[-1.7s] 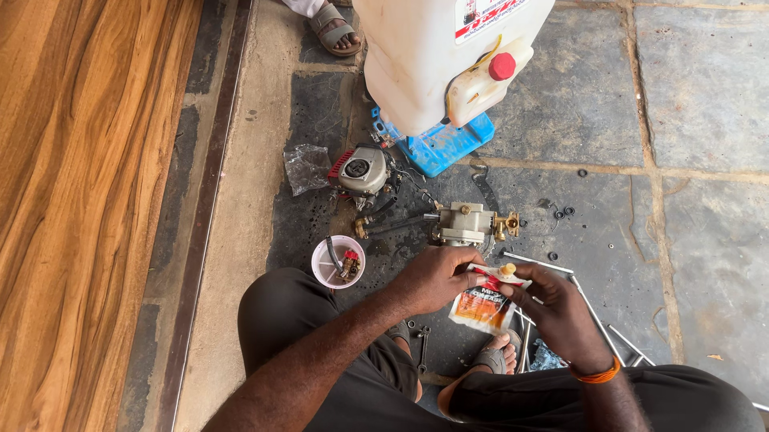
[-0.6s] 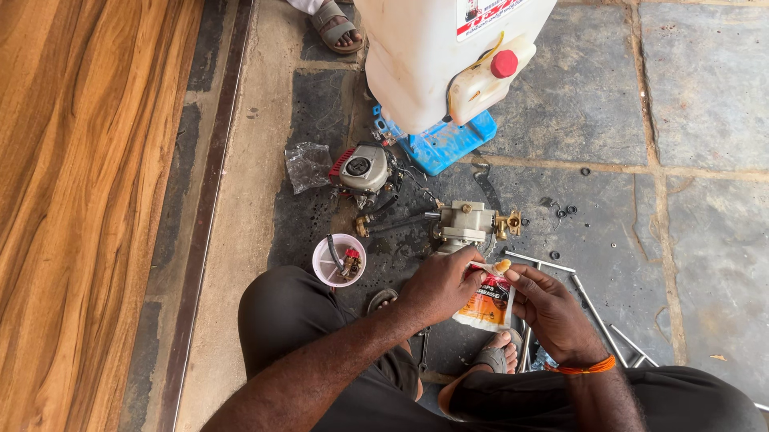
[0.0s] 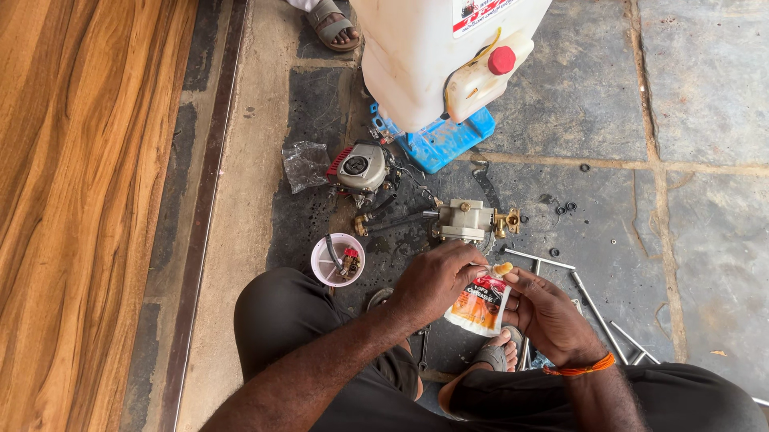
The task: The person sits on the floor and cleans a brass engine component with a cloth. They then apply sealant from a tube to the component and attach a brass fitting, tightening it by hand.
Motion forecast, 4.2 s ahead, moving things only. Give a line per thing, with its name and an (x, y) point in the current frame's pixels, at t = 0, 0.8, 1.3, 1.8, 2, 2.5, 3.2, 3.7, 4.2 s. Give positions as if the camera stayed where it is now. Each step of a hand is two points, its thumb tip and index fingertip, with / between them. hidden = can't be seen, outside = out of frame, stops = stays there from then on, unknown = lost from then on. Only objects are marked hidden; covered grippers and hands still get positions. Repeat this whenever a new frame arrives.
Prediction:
red and orange grease pouch: (479, 301) (500, 301) (497, 295) (503, 296) (504, 296) (486, 283) (455, 321) (455, 341) (455, 341)
left hand: (481, 275)/(480, 265) (494, 275)/(493, 267) (480, 268)/(480, 276) (486, 272)/(485, 278) (485, 271)/(487, 277) (474, 254)/(477, 264) (445, 251)/(440, 238) (453, 242)/(443, 234) (458, 247)/(447, 237)
right hand: (515, 277)/(496, 278) (522, 271)/(508, 270) (514, 269)/(500, 270) (516, 268)/(503, 269) (519, 267)/(503, 265) (503, 268)/(497, 269) (474, 311)/(472, 306) (469, 321)/(470, 319) (467, 325)/(480, 320)

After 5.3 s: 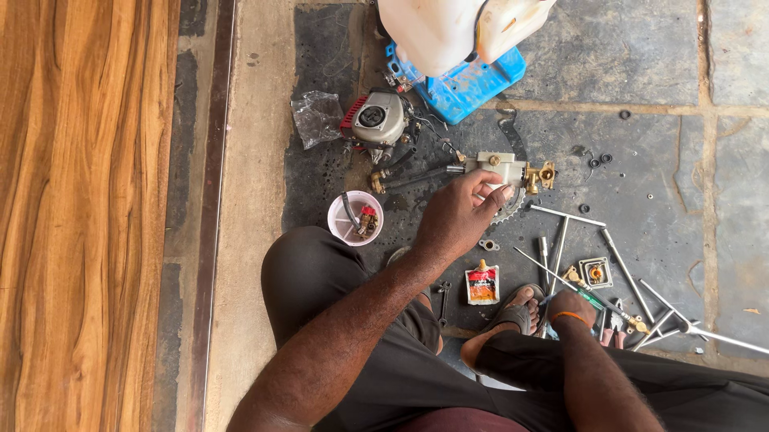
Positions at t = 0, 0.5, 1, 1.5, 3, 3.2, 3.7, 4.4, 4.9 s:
blue cloth rag: (555, 324) (537, 283) stops
small clear plastic parts packet: hidden hidden hidden hidden hidden hidden hidden (282, 300) (289, 285)
left hand: (511, 193)/(499, 183) (499, 171)/(489, 159) (491, 156)/(485, 144) (295, 240)/(302, 217) (287, 268)/(284, 271) (297, 277)/(295, 276) (304, 279)/(302, 275) (304, 271)/(302, 271) (316, 268)/(308, 267)
right hand: (556, 300)/(559, 301) (490, 266)/(494, 252) (431, 253)/(429, 237) (480, 257)/(471, 257) unknown

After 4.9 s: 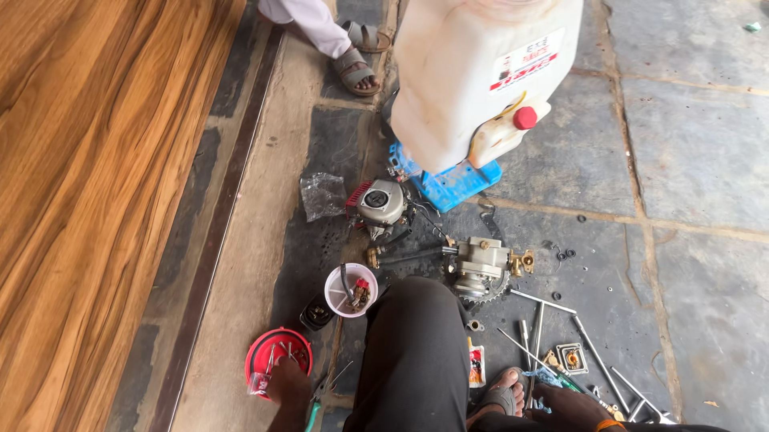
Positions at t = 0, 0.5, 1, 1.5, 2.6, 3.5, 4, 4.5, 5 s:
brass pump manifold: hidden hidden hidden hidden (489, 324) (510, 312) (519, 322) (512, 319) (511, 319)
small clear plastic parts packet: (260, 384) (244, 370) (259, 387) stops
left hand: (295, 366)/(286, 364) (274, 360)/(275, 359) (274, 369)/(272, 369) (277, 350)/(279, 346) (495, 292)/(504, 306) (485, 280)/(501, 290) (498, 287)/(504, 296) stops
right hand: (532, 414)/(536, 400) (510, 384)/(521, 363) (500, 395)/(517, 374) (526, 398)/(528, 379) (530, 327)/(523, 319) (522, 345)/(529, 325) (532, 332)/(541, 323) (523, 332)/(533, 323) (522, 334)/(529, 325)

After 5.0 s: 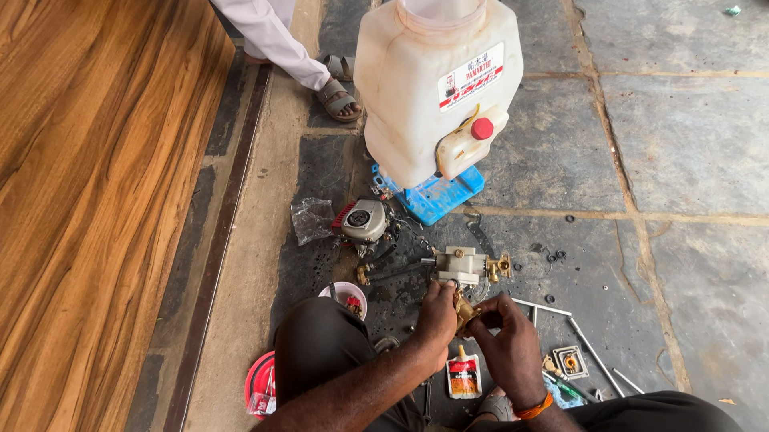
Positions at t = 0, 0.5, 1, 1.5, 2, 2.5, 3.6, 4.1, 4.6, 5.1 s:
brass pump manifold: (464, 312) (459, 330) (456, 318) (456, 316) (462, 320) (464, 321) (469, 326) (459, 317) (437, 293) (431, 294)
left hand: (447, 286)/(460, 293) (461, 298)/(474, 312) (454, 284)/(467, 305) (451, 284)/(463, 305) (457, 284)/(468, 307) (465, 288)/(468, 309) (470, 296)/(471, 322) (453, 284)/(458, 307) (422, 262)/(434, 282) (419, 263)/(431, 284)
right hand: (472, 324)/(478, 315) (480, 324)/(474, 303) (489, 322)/(492, 317) (459, 326)/(467, 318) (471, 326)/(479, 315) (474, 330)/(487, 318) (474, 331)/(478, 319) (499, 329)/(494, 317) (472, 346)/(469, 340) (473, 355)/(466, 344)

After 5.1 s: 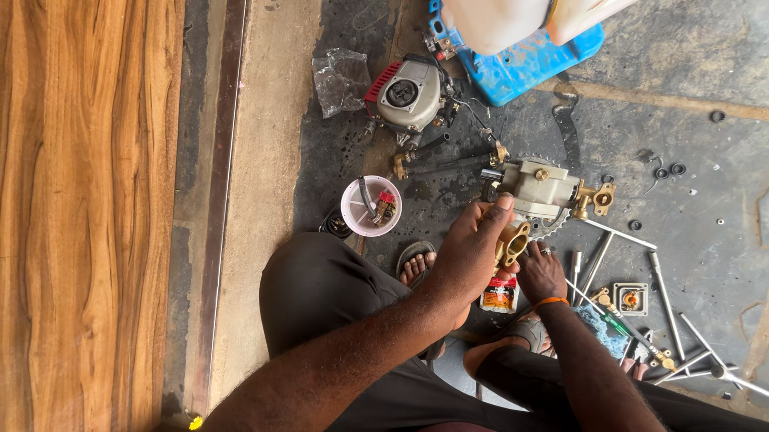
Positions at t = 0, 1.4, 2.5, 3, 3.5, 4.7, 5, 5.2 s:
brass pump manifold: (512, 244) (532, 281) (556, 302) (559, 302) (570, 293) (529, 280) (520, 273) (521, 276)
flanged brass cylinder fitting: hidden (633, 341) (578, 318) (582, 317) (589, 314) (538, 313) stops
blue cloth rag: (600, 330) (600, 330) (600, 330) hidden hidden (628, 393) (600, 382) (600, 382)
left hand: (505, 200)/(512, 224) (536, 242)/(539, 265) (565, 267)/(562, 276) (579, 279)/(568, 279) (590, 287)/(578, 278) (566, 286)/(562, 274) (561, 280)/(556, 271) (564, 287)/(558, 275)
right hand: (523, 267)/(517, 253) (664, 360)/(623, 319) (565, 340)/(587, 326) (581, 342)/(616, 320) (587, 332)/(617, 318) (583, 325)/(590, 323) (562, 329)/(583, 315) (544, 304)/(556, 281)

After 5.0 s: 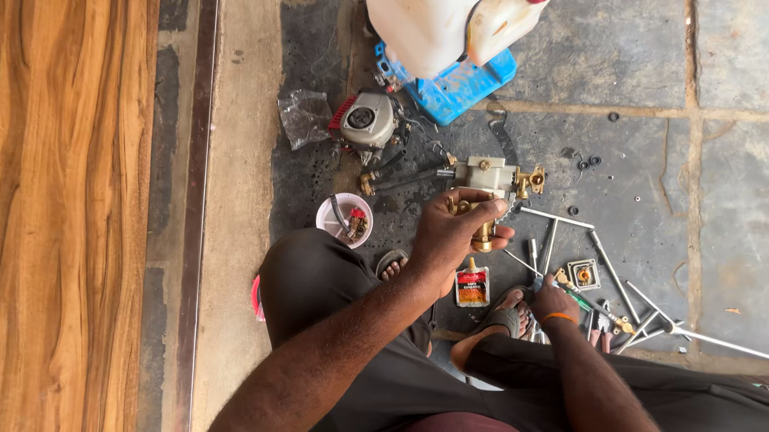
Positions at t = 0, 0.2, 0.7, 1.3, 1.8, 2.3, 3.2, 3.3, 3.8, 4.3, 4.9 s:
brass pump manifold: (469, 210) (469, 211) (458, 207) (458, 211) (465, 203) (495, 225) (502, 229) (508, 236) (498, 243) stops
flanged brass cylinder fitting: (483, 238) (484, 240) (469, 238) (470, 242) (478, 232) (502, 255) (494, 269) (493, 270) (489, 277) stops
left hand: (499, 206)/(497, 205) (501, 210)/(498, 207) (485, 203)/(483, 201) (487, 209)/(483, 206) (485, 198)/(487, 194) (512, 216)/(520, 209) (536, 245)/(526, 203) (541, 255)/(533, 207) (531, 268)/(525, 234) (527, 262)/(535, 213) (524, 261)/(534, 213)
right hand: (531, 298)/(547, 283) (511, 274)/(517, 253) (477, 258)/(480, 249) (482, 261)/(487, 256) (491, 246)/(485, 242) (573, 315)/(559, 222) (553, 304)/(523, 233) (556, 309)/(521, 239) (535, 310)/(520, 259) (589, 339)/(539, 260) (581, 333)/(520, 268)

